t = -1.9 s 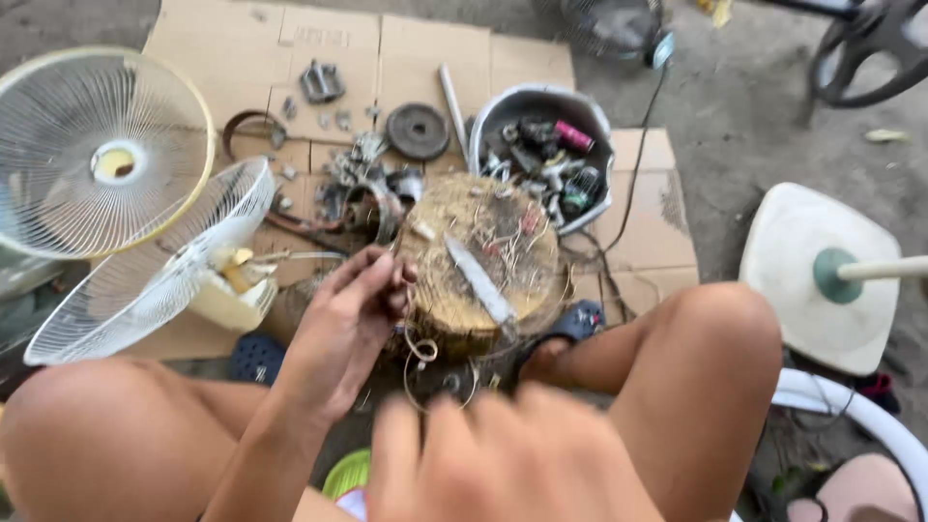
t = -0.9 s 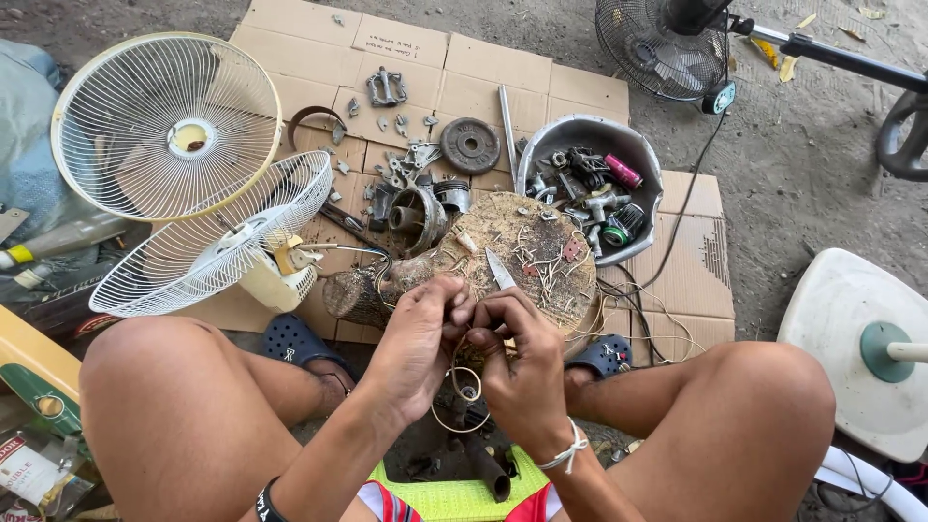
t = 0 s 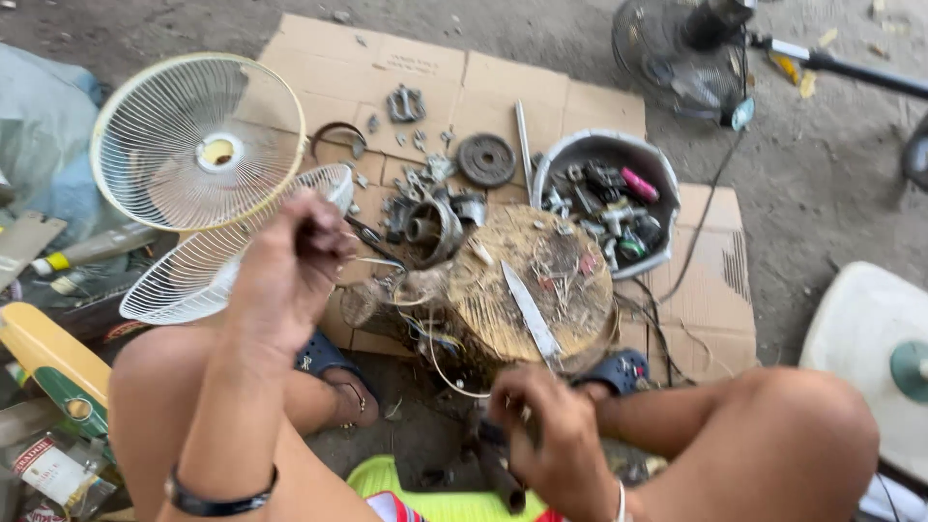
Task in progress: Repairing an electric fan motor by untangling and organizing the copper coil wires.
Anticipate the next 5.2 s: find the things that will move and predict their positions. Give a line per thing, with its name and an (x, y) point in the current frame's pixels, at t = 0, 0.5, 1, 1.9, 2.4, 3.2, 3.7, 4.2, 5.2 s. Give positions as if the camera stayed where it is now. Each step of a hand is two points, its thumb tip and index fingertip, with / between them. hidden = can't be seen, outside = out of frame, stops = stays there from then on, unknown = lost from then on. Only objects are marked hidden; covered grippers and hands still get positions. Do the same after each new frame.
cream insulated copper wire: (432, 355) (491, 354) (485, 359) (445, 358) (493, 357) (505, 349) (503, 349) (520, 333) (486, 346)
left hand: (304, 186)/(310, 202) (492, 294)/(503, 300) (476, 282)/(478, 307) (418, 238)/(426, 251) (490, 303)/(497, 287) (509, 319)/(498, 318) (522, 321)/(507, 329) (506, 295)/(513, 304) (479, 270)/(480, 291)
right hand: (498, 401)/(490, 387) (501, 349)/(512, 322) (504, 352)/(497, 339) (527, 342)/(532, 299) (489, 367)/(493, 352) (511, 365)/(501, 362) (513, 349)/(520, 331) (519, 346)/(529, 332) (493, 355)/(480, 340)

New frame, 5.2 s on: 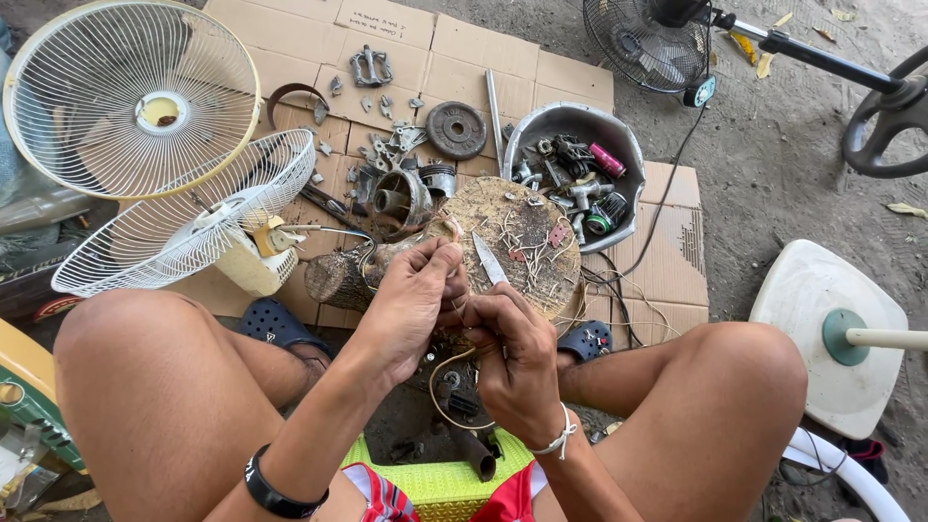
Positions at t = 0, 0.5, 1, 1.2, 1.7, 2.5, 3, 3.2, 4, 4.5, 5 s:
cream insulated copper wire: (467, 326) (471, 297) (478, 310) (478, 308) (459, 334) (440, 350) (435, 349) (447, 352) (435, 349) (436, 372) (437, 354)
left hand: (460, 250)/(461, 270) (483, 272)/(484, 298) (506, 293)/(501, 323) (488, 275)/(493, 303) (360, 221)/(388, 262) (425, 252)/(426, 271) (436, 264)/(435, 278) (433, 264)/(428, 283) (427, 258)/(423, 280) (470, 305)/(468, 327) (451, 277)/(446, 315)
right hand: (473, 335)/(461, 320) (472, 315)/(476, 319) (483, 319)/(493, 352) (475, 315)/(476, 343) (596, 265)/(579, 291) (459, 352)/(442, 347) (442, 369)/(430, 364) (461, 330)/(450, 321) (446, 341)/(444, 332) (453, 364)/(457, 398) (458, 325)/(452, 355)

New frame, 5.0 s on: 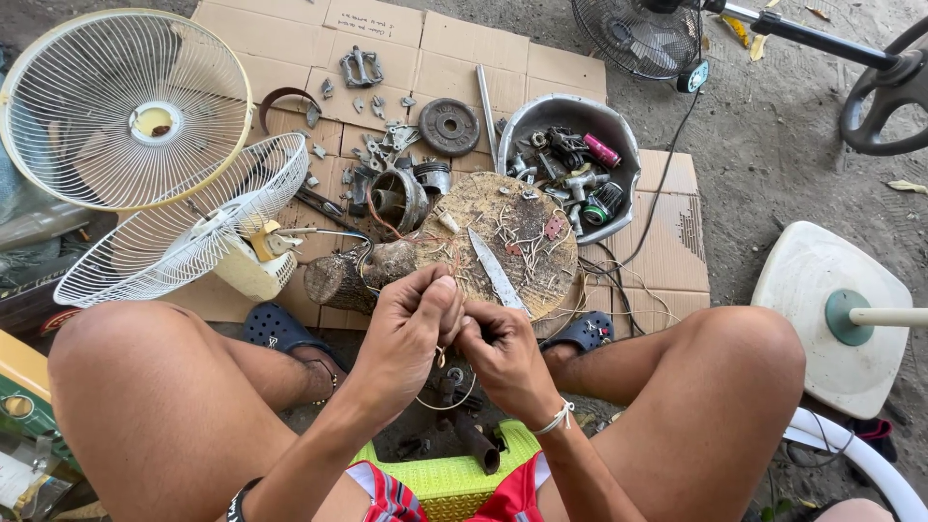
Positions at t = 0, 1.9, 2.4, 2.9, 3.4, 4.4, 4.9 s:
cream insulated copper wire: (441, 352) (451, 410) (463, 333) (464, 331) (471, 317) (468, 319) (486, 289)
right hand: (461, 322)/(456, 353) (606, 253)/(600, 250) (491, 314)/(484, 274) (466, 342)/(463, 322) (476, 330)/(468, 307) (465, 335)/(475, 317) (477, 317)/(472, 312)

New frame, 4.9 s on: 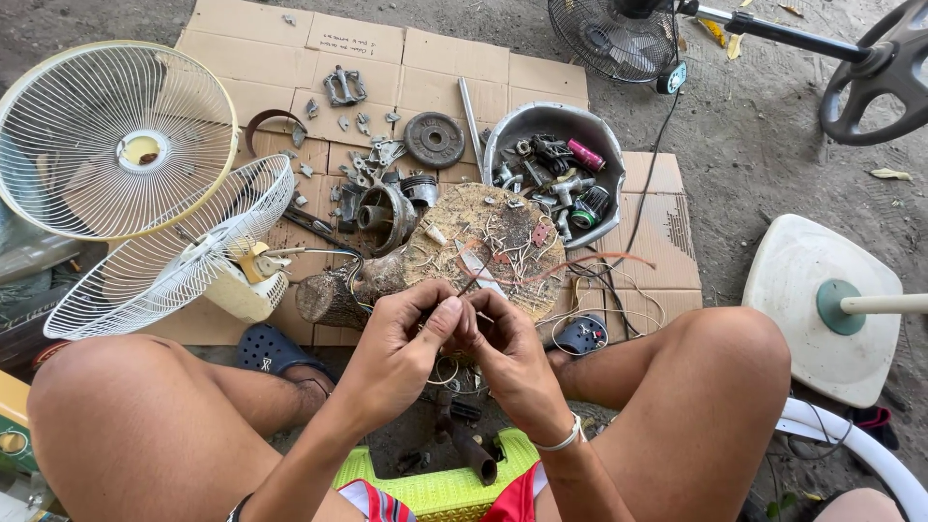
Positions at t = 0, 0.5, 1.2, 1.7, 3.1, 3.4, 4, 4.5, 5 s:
cream insulated copper wire: (464, 297) (451, 351) (444, 336) (396, 400) (428, 360) (432, 364) (439, 353) (443, 336) (445, 325)
left hand: (457, 310)/(462, 334) (457, 316)/(463, 344) (395, 328)/(403, 299) (358, 275)/(375, 302) (419, 292)/(427, 319) (421, 295)/(424, 322) (437, 314)/(440, 339) (440, 314)/(445, 334) (441, 318)/(448, 339)
right hand: (457, 326)/(453, 321) (442, 351)/(447, 377) (497, 298)/(502, 309) (579, 278)/(580, 267) (431, 362)/(446, 341) (439, 348)/(439, 341) (451, 332)/(452, 360) (456, 313)/(466, 336) (452, 297)/(464, 322)

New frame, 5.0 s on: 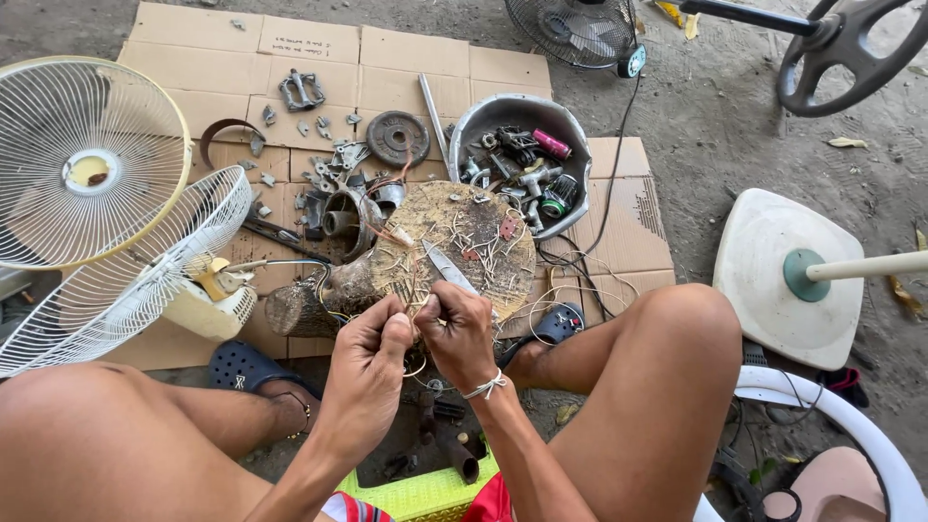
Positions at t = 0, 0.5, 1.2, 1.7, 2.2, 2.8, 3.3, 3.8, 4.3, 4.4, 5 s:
cream insulated copper wire: (413, 326) (348, 431) (372, 349) (391, 334) (397, 328) (399, 324) (406, 333) (415, 335) (375, 415) (400, 357) (382, 342)
left hand: (406, 320)/(416, 340) (223, 389)/(220, 410) (308, 319)/(314, 305) (388, 321)/(401, 307) (368, 312)/(383, 297) (397, 331)/(407, 317) (403, 331)/(415, 329) (413, 328)/(432, 335) (279, 339)/(295, 353) (330, 329)/(354, 335) (363, 317)/(379, 306)
right hand: (420, 298)/(434, 322) (534, 250)/(524, 264) (372, 372)/(368, 354) (391, 356)/(387, 339) (401, 345)/(398, 324) (403, 329)/(403, 338) (413, 333)/(406, 347) (417, 318)/(427, 335) (534, 265)/(526, 264) (507, 288)/(509, 270) (386, 371)/(382, 341)

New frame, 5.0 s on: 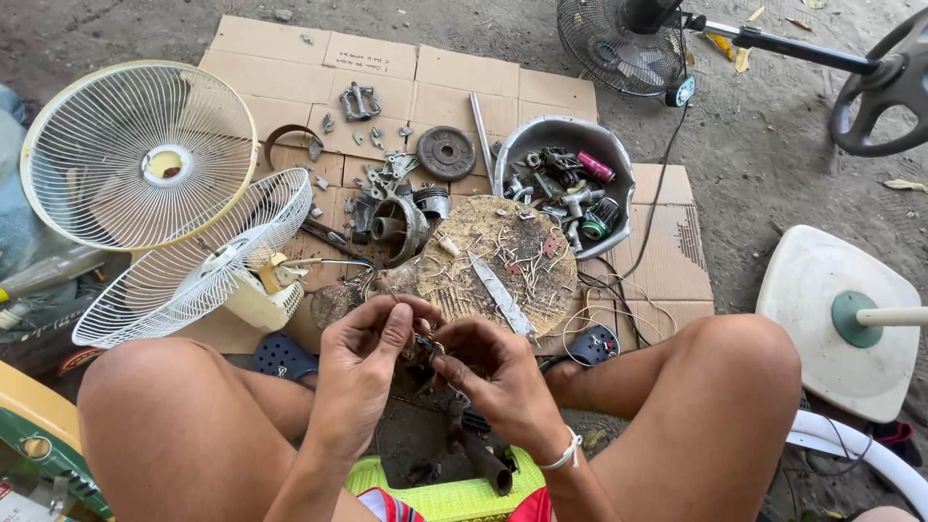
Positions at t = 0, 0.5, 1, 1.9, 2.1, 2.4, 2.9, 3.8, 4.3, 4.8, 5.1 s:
cream insulated copper wire: (429, 342) (439, 351) (451, 336) (442, 339) (444, 343) (443, 346) (453, 345) (471, 344) (441, 398) (467, 348) (495, 347)
left hand: (414, 316)/(429, 307) (435, 321)/(437, 305) (448, 340)/(447, 316) (438, 328)/(453, 340) (441, 330)/(451, 353) (443, 330)/(451, 356) (449, 335)/(462, 369) (448, 352)/(457, 389) (310, 347)/(348, 392) (392, 230)/(436, 263) (476, 314)/(489, 307)
right hand: (430, 370)/(429, 341) (454, 366)/(441, 361) (450, 349)/(454, 332) (445, 344)/(433, 366) (445, 346)/(440, 375) (450, 345)/(443, 374) (437, 334)/(453, 351) (513, 296)/(514, 307) (524, 302)/(535, 285) (468, 368)/(451, 352) (492, 352)/(483, 331)

